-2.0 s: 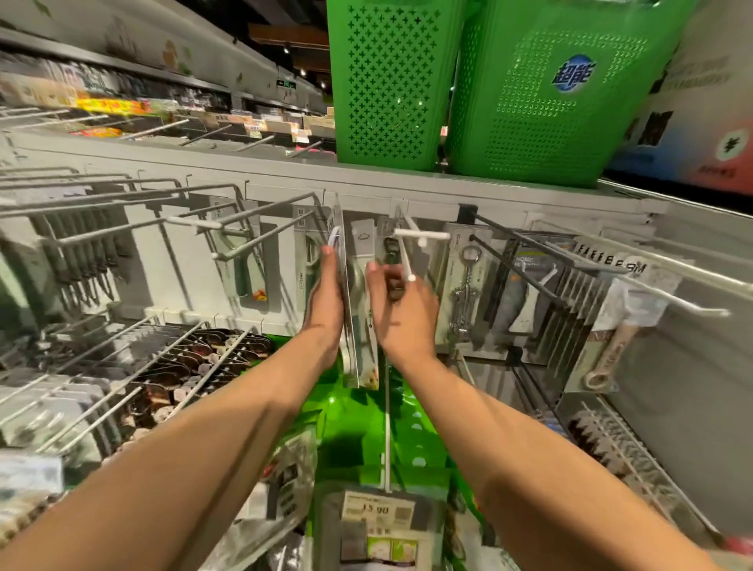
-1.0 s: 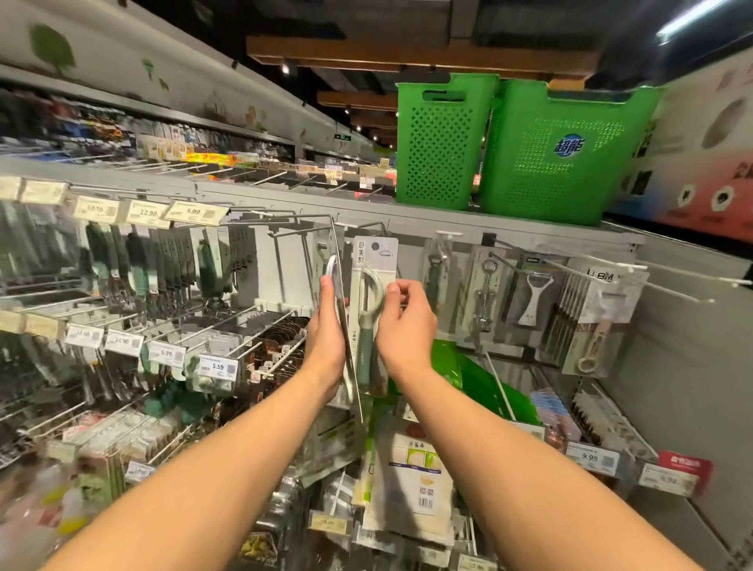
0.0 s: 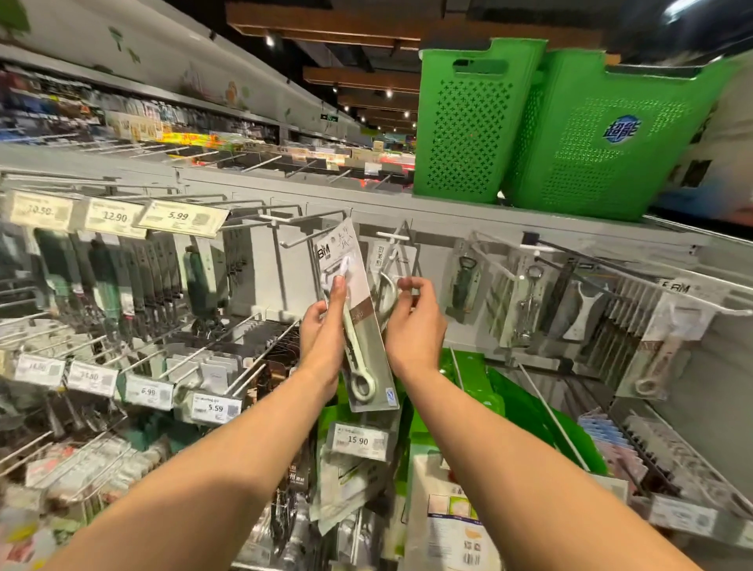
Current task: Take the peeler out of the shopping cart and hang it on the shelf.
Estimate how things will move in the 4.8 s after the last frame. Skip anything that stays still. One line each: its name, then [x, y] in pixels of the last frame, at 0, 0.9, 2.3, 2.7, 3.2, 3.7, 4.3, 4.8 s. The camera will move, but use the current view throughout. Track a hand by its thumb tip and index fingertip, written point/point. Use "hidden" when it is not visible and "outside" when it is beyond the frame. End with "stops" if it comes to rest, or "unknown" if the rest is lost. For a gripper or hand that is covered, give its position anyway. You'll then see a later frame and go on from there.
dark green handled peeler on card: [384, 300] [396, 269] [398, 288] stops
light green BM peeler pack: [355, 316] [371, 280] [588, 405] outside outside outside [715, 365] [715, 341]
left hand: [342, 277]/[349, 303] [362, 244]/[366, 255] [564, 373]/[578, 386] outside outside outside [673, 339]/[688, 329] [716, 365]/[712, 363]
right hand: [408, 290]/[401, 284] [398, 260]/[400, 263] [651, 389]/[633, 388] outside outside outside [726, 334]/[749, 327] outside

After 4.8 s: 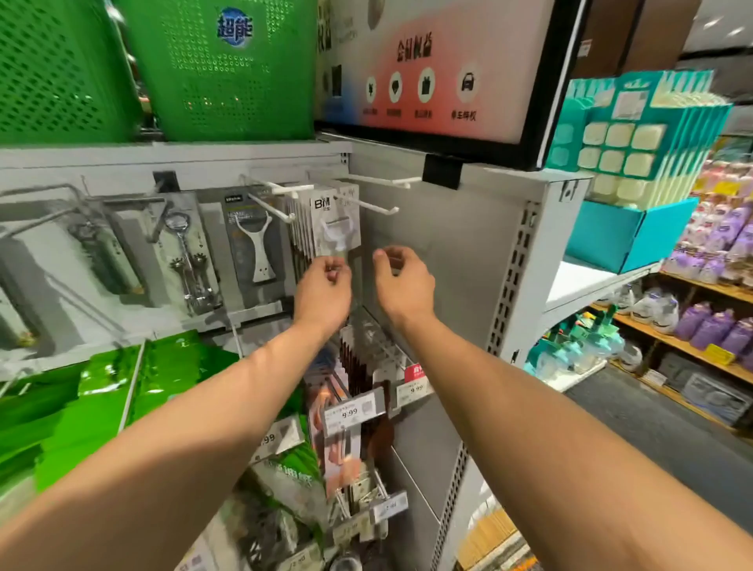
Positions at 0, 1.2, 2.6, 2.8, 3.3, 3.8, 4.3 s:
left hand: [343, 268]/[345, 266] outside outside outside outside outside outside
right hand: [378, 251]/[382, 254] outside outside outside outside outside outside

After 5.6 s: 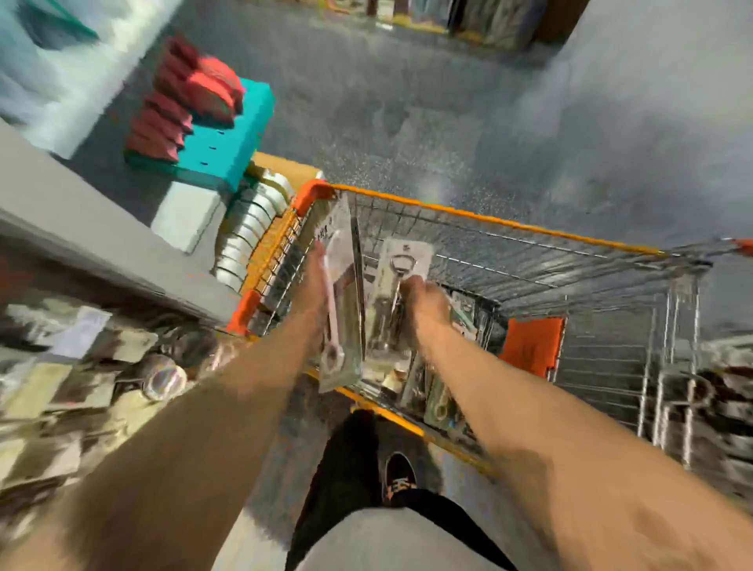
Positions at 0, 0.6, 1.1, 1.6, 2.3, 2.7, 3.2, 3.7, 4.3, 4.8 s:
pink BM peeler pack: [339, 294] outside hidden hidden hidden hidden hidden hidden hidden hidden
metal corkscrew on card: [395, 297] outside hidden hidden hidden hidden hidden hidden hidden hidden
left hand: [325, 243]/[355, 266] outside unknown
right hand: [416, 275]/[418, 283] outside unknown

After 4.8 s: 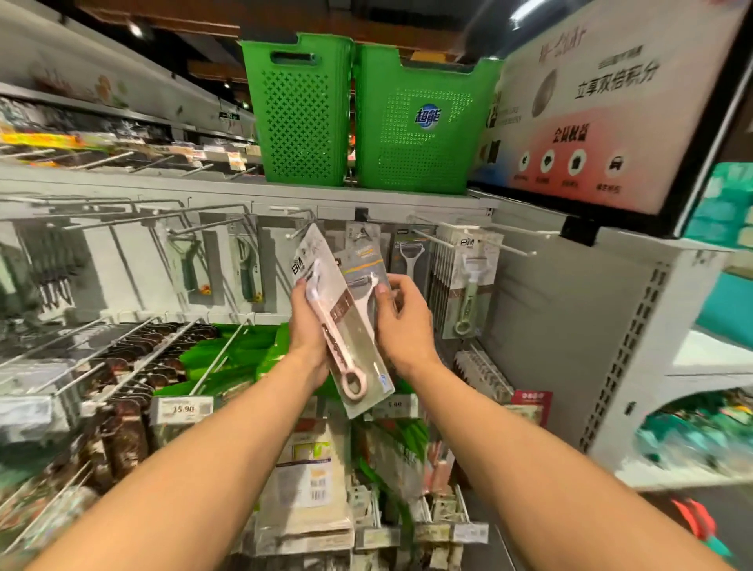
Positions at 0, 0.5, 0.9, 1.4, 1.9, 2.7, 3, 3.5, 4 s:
white peeler on grey card: [366, 288] [454, 306] [457, 296] [445, 288] [423, 263] hidden hidden [415, 267] [415, 267]
pink BM peeler pack: [341, 320] [404, 331] [415, 326] [416, 322] [398, 291] [407, 302] [440, 329] [532, 349] [534, 334]
left hand: [310, 275]/[347, 295] [371, 278]/[413, 300] [391, 272]/[415, 296] [393, 272]/[409, 293] [378, 247]/[391, 268] [398, 261]/[403, 272] [404, 284]/[426, 296] [501, 307]/[512, 318] [508, 300]/[508, 321]
right hand: [384, 283]/[377, 282] [487, 285]/[487, 277] [486, 281]/[489, 264] [460, 273]/[464, 260] [425, 264]/[436, 251] [427, 274]/[424, 278] [462, 291]/[457, 291] [566, 307]/[571, 301] [537, 292]/[561, 284]

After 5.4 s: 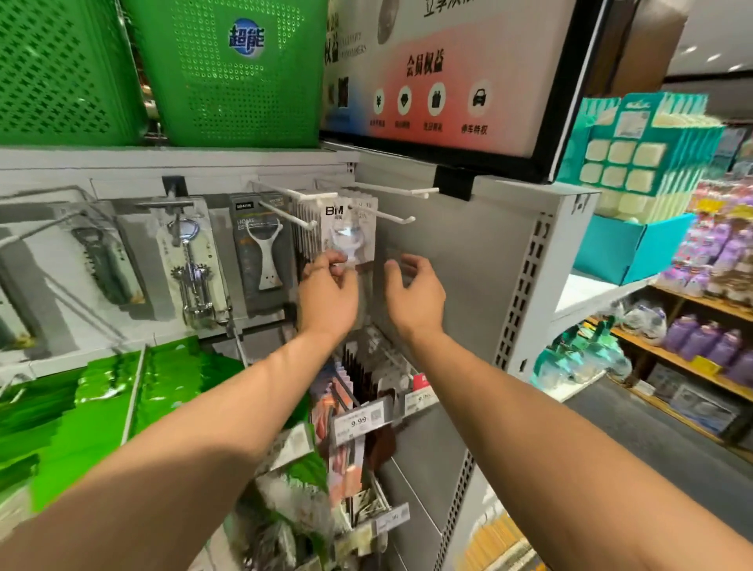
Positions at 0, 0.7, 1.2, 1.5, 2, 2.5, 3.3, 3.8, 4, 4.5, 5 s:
left hand: [348, 269]/[348, 260] [599, 482]/[597, 484] outside outside outside outside outside outside outside outside outside
right hand: [392, 260]/[401, 259] [648, 525]/[637, 523] outside outside outside outside outside outside outside outside outside

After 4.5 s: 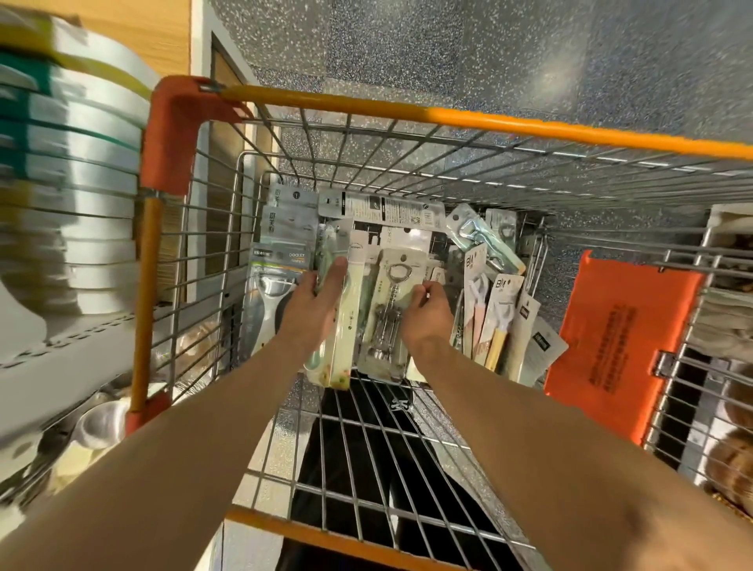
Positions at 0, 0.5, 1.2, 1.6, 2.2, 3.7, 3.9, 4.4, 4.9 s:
bunch of green peeler packs: [337, 304] [346, 337] hidden hidden hidden hidden hidden hidden hidden
metal corkscrew on card: [392, 313] [396, 333] hidden hidden hidden hidden hidden hidden hidden
left hand: [347, 254]/[324, 261] [316, 273]/[333, 284] unknown
right hand: [427, 286]/[417, 292] [439, 302]/[425, 294] unknown

